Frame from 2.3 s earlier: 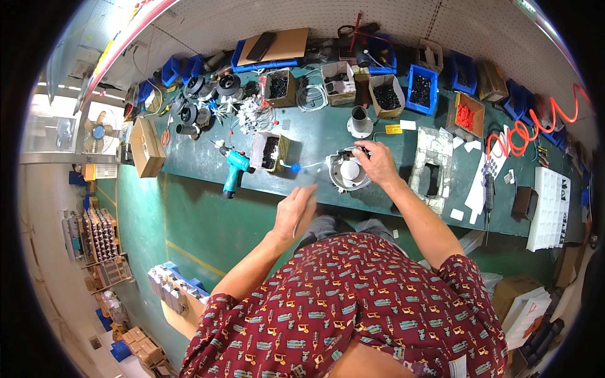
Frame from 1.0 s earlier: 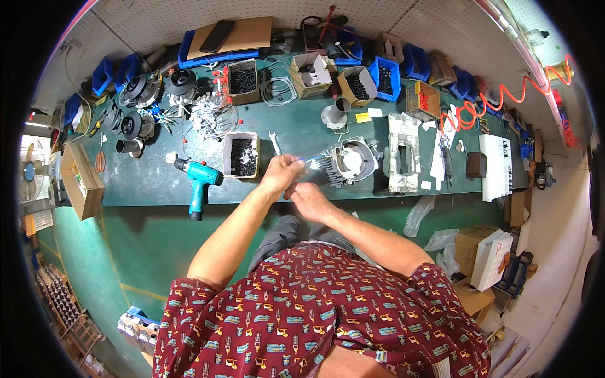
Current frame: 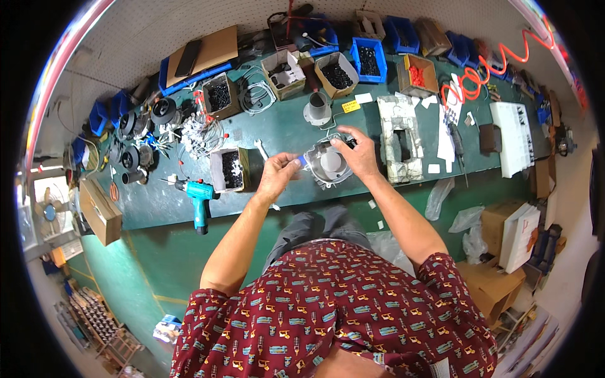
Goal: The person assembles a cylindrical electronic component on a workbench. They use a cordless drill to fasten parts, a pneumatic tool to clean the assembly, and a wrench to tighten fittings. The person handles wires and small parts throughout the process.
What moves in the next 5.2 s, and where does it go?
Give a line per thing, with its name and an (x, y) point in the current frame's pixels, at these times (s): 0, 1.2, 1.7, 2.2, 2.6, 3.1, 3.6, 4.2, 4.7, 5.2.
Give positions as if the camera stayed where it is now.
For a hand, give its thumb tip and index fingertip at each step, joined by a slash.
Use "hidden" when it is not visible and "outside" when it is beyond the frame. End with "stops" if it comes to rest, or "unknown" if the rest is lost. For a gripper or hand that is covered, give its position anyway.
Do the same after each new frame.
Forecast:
blue and white wire with connector: (300, 162) (282, 199) (280, 198) (281, 197) (284, 194) (294, 197) (299, 170) (301, 170) (306, 193) (310, 196)
left hand: (301, 161)/(304, 159) (288, 171)/(289, 168) (287, 172)/(286, 170) (285, 173)/(285, 170) (284, 170)/(286, 169) (290, 177)/(287, 188) (298, 183)/(291, 183) (291, 183)/(290, 175) (298, 180)/(291, 187) (299, 177)/(293, 188)
right hand: (335, 143)/(339, 131) (322, 145)/(327, 136) (321, 150)/(326, 141) (319, 150)/(324, 140) (317, 149)/(322, 139) (322, 151)/(327, 139) stops

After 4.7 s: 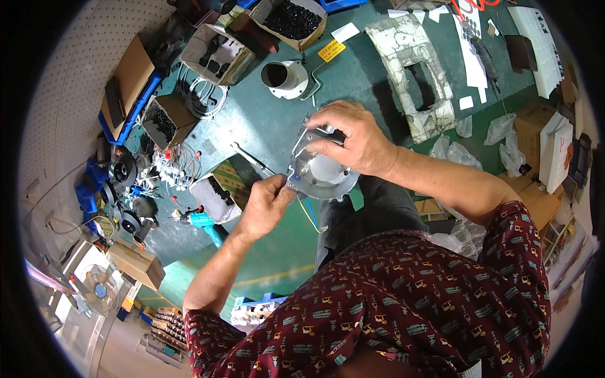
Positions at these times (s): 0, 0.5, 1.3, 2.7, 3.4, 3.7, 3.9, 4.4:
blue and white wire with connector: (308, 210) (313, 215) (332, 221) (350, 199) stops
thin gray gasket ring: hidden hidden hidden hidden (190, 90) (193, 141) (209, 174) (290, 234)
left hand: (295, 187)/(290, 196) (294, 186)/(292, 198) (291, 182)/(304, 191) (243, 118)/(243, 120) (221, 81)/(222, 86) (216, 130)/(221, 131) (246, 166)/(251, 165) (247, 172)/(260, 166)
right hand: (313, 149)/(313, 129) (312, 147)/(315, 128) (308, 150)/(302, 126) (338, 118)/(339, 83) (431, 151)/(434, 136) (362, 123)/(361, 96) (295, 123)/(292, 109) (344, 154)/(336, 151)

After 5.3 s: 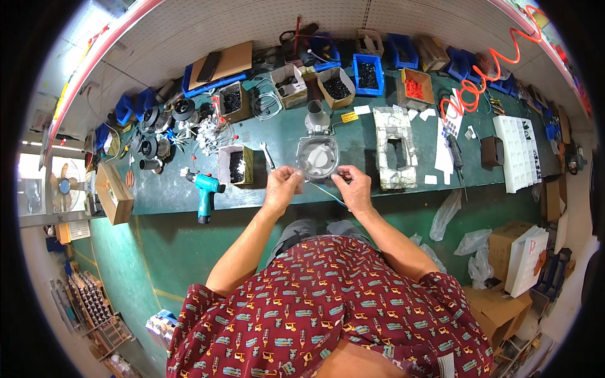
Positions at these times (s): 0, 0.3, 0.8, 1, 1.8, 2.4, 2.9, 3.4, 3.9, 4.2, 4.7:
motor assembly with black impeller: (183, 110) (183, 110) (183, 110) (183, 110) (183, 110) (190, 110) (176, 115) (237, 142) (308, 149) (314, 147) (315, 149)
left hand: (301, 172)/(301, 175) (303, 169)/(302, 171) (302, 172)/(298, 174) (303, 172)/(299, 174) (263, 162)/(265, 168) (195, 105)/(205, 111) (185, 123)/(180, 120) (220, 145)/(226, 130) (293, 141)/(295, 141) (300, 137)/(300, 142) (307, 139)/(303, 146)
right hand: (334, 176)/(338, 170) (335, 176)/(340, 173) (334, 178)/(339, 176) (336, 178)/(340, 175) (341, 175)/(346, 172) (362, 183)/(365, 180) (356, 184)/(359, 182) (331, 177)/(337, 174) stops

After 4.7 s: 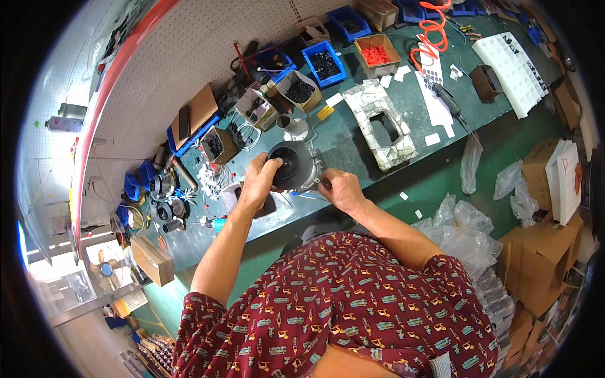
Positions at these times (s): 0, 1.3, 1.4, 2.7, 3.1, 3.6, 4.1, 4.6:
round silver metal housing: (308, 174) (294, 177) (294, 178) (289, 176) (284, 172) (279, 159) (283, 171) (288, 178)
motor assembly with black impeller: (289, 165) (317, 158) (317, 158) (319, 164) (316, 171) (304, 174) (305, 171) (300, 164)
left hand: (279, 159)/(281, 166) (302, 189)/(296, 185) (302, 190)/(297, 185) (299, 178)/(296, 169) (294, 174)/(288, 164) (296, 175)/(298, 164) (285, 169)/(288, 159) (302, 194)/(295, 185)
right hand: (322, 184)/(327, 180) (331, 176)/(336, 172) (331, 177)/(336, 172) (343, 154)/(339, 153) (336, 147)/(336, 145) (322, 153)/(322, 153) (333, 149)/(330, 147) (332, 182)/(337, 176)

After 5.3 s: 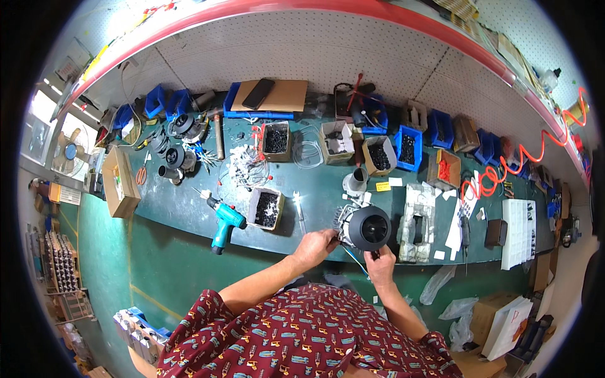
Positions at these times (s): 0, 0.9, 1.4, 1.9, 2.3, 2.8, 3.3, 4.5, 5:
left hand: (336, 241)/(335, 234) (278, 145)/(278, 146) (275, 135)/(273, 134) (291, 178)/(291, 173) (293, 191)/(293, 189) (327, 234)/(330, 234) (328, 234)/(328, 235) stops
right hand: (367, 248)/(373, 247) (381, 294)/(386, 292) (417, 271)/(421, 268) (310, 169)/(299, 167) (320, 219)/(312, 213) (406, 239)/(403, 234) (394, 229)/(388, 222) (388, 236)/(382, 228) (372, 245)/(373, 241)

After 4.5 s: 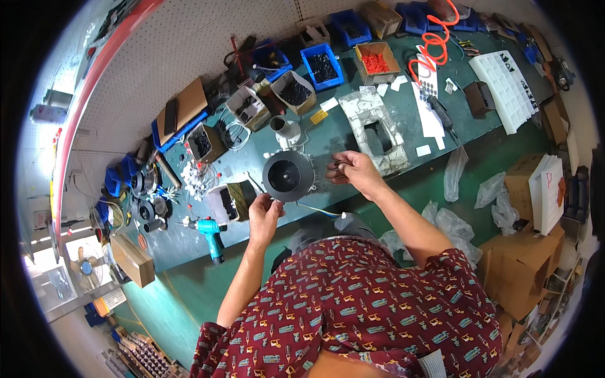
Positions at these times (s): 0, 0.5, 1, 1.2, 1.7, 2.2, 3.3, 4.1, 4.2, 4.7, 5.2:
round silver metal housing: hidden hidden hidden (286, 180) (308, 178) (313, 180) (320, 174) (292, 173) (288, 175) (301, 176) (301, 176)
motor assembly with black impeller: (288, 176) (288, 176) (287, 175) (290, 175) (312, 175) (316, 179) (328, 169) (302, 172) (297, 173) (285, 181) (285, 181)
left hand: (279, 199)/(279, 197) (280, 197)/(280, 193) (283, 197)/(283, 194) (264, 190)/(263, 186) (209, 144)/(212, 141) (210, 142)/(210, 138) (282, 174)/(279, 165) (226, 233)/(211, 230) (227, 230)/(215, 229) (216, 236)/(207, 233) (223, 235)/(208, 236)
right hand: (339, 165)/(331, 160) (325, 184)/(325, 179) (325, 188)/(323, 183) (324, 192)/(324, 182) (325, 191)/(334, 169) (330, 195)/(332, 180) (333, 186)/(340, 167) (312, 186)/(319, 156) (310, 187)/(318, 157) (326, 186)/(337, 151) (443, 136)/(452, 129)

